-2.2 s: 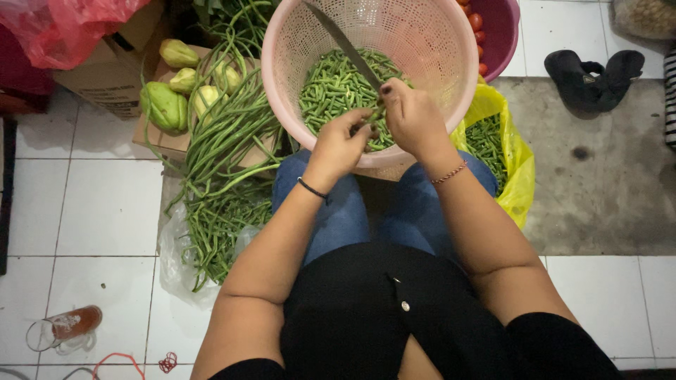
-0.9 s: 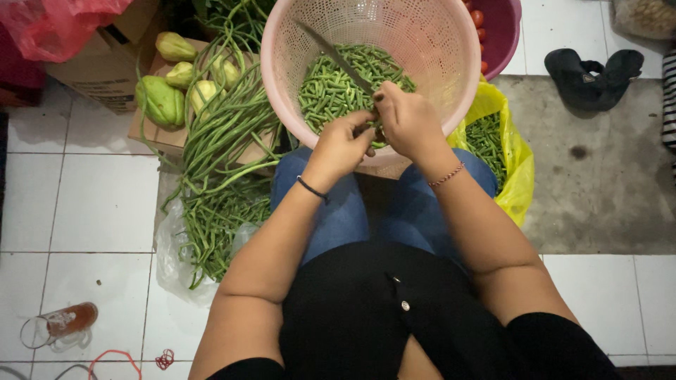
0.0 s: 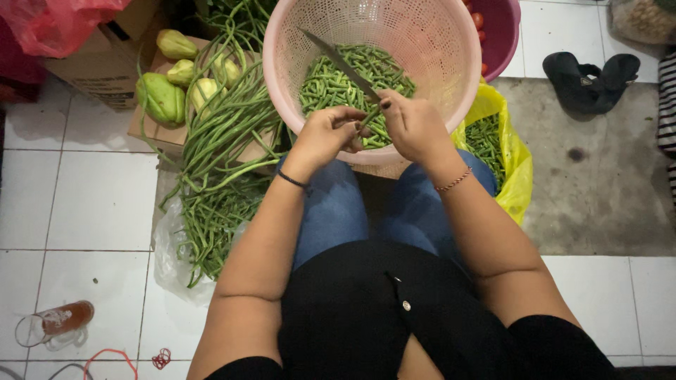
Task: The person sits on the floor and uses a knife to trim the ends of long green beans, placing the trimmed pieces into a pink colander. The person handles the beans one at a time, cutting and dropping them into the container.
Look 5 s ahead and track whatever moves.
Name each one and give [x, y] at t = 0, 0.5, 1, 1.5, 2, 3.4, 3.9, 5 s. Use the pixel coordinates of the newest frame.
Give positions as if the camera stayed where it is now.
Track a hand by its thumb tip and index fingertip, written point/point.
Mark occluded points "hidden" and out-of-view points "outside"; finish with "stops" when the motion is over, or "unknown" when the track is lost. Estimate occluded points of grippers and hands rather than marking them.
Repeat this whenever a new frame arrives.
large kitchen knife: [354, 76] [364, 47] [365, 64] [367, 79] [403, 81] [220, 181] [229, 182] hidden
bunch of long green beans: [224, 125] [224, 125] [224, 125] [224, 125] [224, 125] [251, 134] [260, 126] [237, 173]
long green bean: [370, 117] [376, 127] [365, 124] [347, 160] hidden hidden hidden hidden
left hand: [354, 126]/[365, 116] [363, 141]/[375, 120] [367, 123]/[370, 120] [341, 166]/[343, 155] [205, 174]/[185, 157] [225, 209]/[231, 199] [240, 206]/[239, 201] [252, 240]/[250, 235]
right hand: [386, 98]/[377, 96] [394, 75]/[386, 75] [374, 116]/[367, 109] [398, 105]/[402, 105] [416, 118]/[415, 122] [254, 202]/[245, 179] [262, 197]/[261, 175] [278, 137]/[272, 131]

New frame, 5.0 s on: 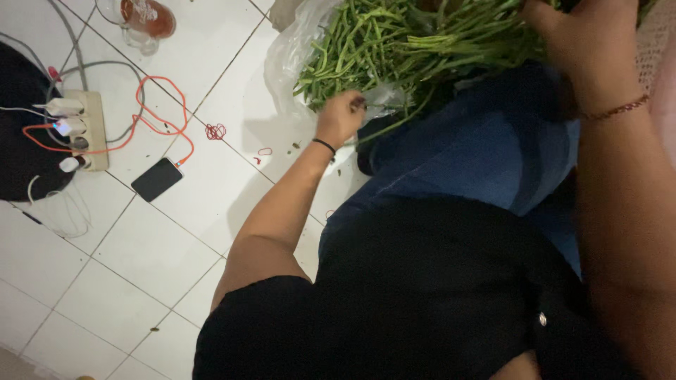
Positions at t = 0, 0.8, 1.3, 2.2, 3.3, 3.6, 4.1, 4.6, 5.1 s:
large kitchen knife: hidden hidden hidden [563, 10] [388, 17] outside outside outside outside
bunch of long green beans: [491, 32] [474, 38] [483, 37] [568, 31] stops
long green bean: [393, 125] [373, 113] [337, 26] [406, 48] [410, 100] [383, 145] [597, 71] outside outside
left hand: [363, 107]/[364, 100] [341, 120]/[346, 118] [287, 38]/[291, 23] [412, 10]/[425, 27] [405, 94]/[409, 105] [400, 85]/[413, 93] [565, 83]/[574, 84] [664, 114]/[662, 122] [668, 116]/[667, 125]
right hand: [541, 21]/[548, 6] [523, 26]/[537, 6] [534, 28]/[543, 2] [550, 80]/[536, 67] [437, 61]/[432, 54] [442, 45]/[429, 60] outside outside outside

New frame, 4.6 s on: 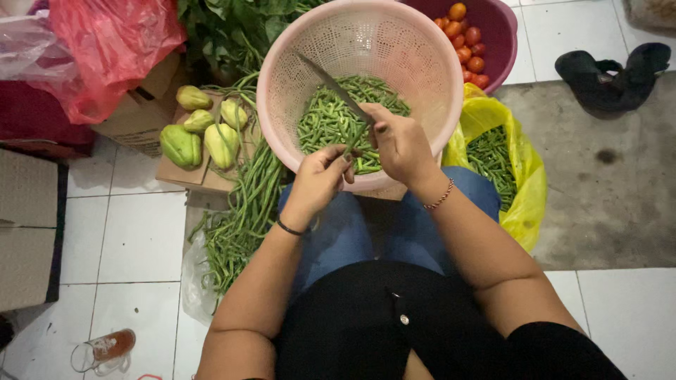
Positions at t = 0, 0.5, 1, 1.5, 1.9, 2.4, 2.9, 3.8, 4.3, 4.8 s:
large kitchen knife: [346, 98] [343, 79] [336, 103] [347, 88] [350, 93] [346, 83] [337, 105] [336, 103] [338, 96] [326, 118]
long green bean: [350, 148] [359, 146] [354, 147] [358, 143] [351, 150] [359, 147] [358, 137] [361, 135] [362, 141] [358, 139]
left hand: [348, 155]/[359, 154] [360, 150]/[371, 150] [354, 146]/[364, 145] [352, 156]/[357, 143] [352, 150]/[357, 138] [354, 161]/[362, 151] [358, 150]/[363, 139] [354, 151]/[365, 137] [351, 154]/[358, 154] [355, 140]/[361, 141]
right hand: [377, 118]/[359, 104] [375, 102]/[376, 115] [369, 117]/[354, 110] [378, 110]/[377, 117] [378, 109]/[362, 98] [376, 103]/[377, 115] [369, 120]/[366, 123] [367, 122]/[358, 118] [372, 110]/[372, 115] [362, 136]/[349, 123]

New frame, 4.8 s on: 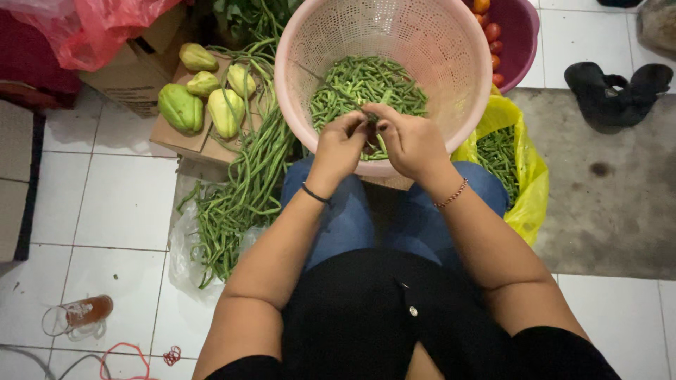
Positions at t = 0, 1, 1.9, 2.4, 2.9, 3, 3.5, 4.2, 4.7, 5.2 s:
large kitchen knife: [344, 95] [424, 90] [373, 106] [275, 158] [270, 146] [258, 150] [224, 178] [308, 132] [357, 95] [394, 71]
long green bean: hidden hidden [242, 169] [269, 217] [170, 210] [159, 227] [122, 282] [270, 202] [341, 148] [363, 122]
left hand: [366, 123]/[373, 125] [232, 199]/[226, 189] [240, 169]/[234, 152] [251, 206]/[244, 180] [234, 215]/[211, 208] [228, 225]/[204, 220] [204, 251]/[181, 252] [286, 209]/[287, 200] [335, 164]/[345, 149] [357, 132]/[365, 114]
right hand: [381, 120]/[368, 104] [434, 98]/[427, 117] [392, 126]/[383, 132] [301, 190]/[291, 176] [291, 156]/[264, 166] [279, 161]/[257, 182] [244, 169]/[232, 205] [309, 173]/[310, 175] [364, 136]/[363, 138] [428, 95]/[388, 86]

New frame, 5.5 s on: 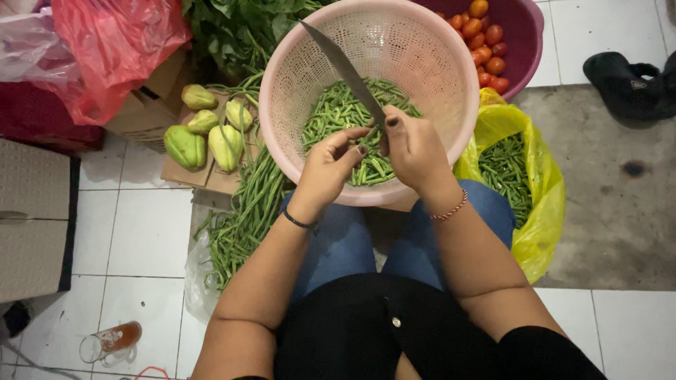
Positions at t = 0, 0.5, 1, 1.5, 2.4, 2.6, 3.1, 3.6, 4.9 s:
large kitchen knife: [360, 90] [361, 91] [365, 84] [360, 96] [339, 109] [352, 99] [373, 86] [358, 95] hidden
long green bean: [357, 140] [345, 146] [356, 159] [352, 179] [357, 172] [370, 146] [365, 154] [370, 145] [358, 140]
left hand: [364, 151]/[370, 134] [357, 133]/[358, 132] [362, 147]/[373, 140] [363, 141]/[370, 140] [367, 150]/[373, 141] [368, 157]/[377, 151] [364, 159]/[374, 154] [364, 164]/[377, 160] [360, 149]/[367, 146]
right hand: [390, 115]/[378, 132] [390, 116]/[369, 100] [397, 112]/[377, 116] [389, 115]/[372, 99] [375, 128]/[362, 121] [383, 119]/[382, 128] [401, 109]/[386, 106] [389, 118]/[385, 121] [361, 134]/[355, 129]

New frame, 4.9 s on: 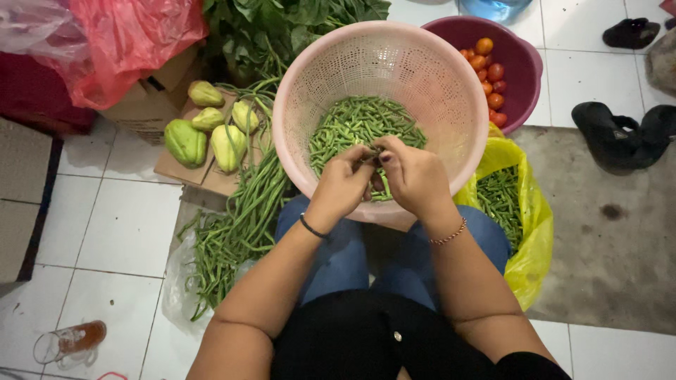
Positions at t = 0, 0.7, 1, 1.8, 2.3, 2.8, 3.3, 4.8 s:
large kitchen knife: hidden [358, 124] [398, 112] [384, 124] [373, 128] [327, 159] hidden [317, 133]
long green bean: [375, 154] [351, 182] hidden hidden hidden hidden hidden hidden
long green bean: hidden hidden hidden [243, 166] [74, 217] [269, 203] [255, 242] [318, 164]
left hand: [374, 164]/[379, 162] [348, 184]/[353, 182] [230, 220]/[234, 211] [202, 200]/[203, 194] outside [266, 208]/[274, 193] [264, 250]/[275, 250] [316, 167]/[326, 164]
right hand: [382, 149]/[375, 144] [394, 151]/[387, 153] [408, 139]/[404, 142] [386, 153]/[390, 148] [380, 160]/[382, 145] [357, 175]/[338, 163] [241, 218]/[231, 207] [344, 157]/[328, 149]

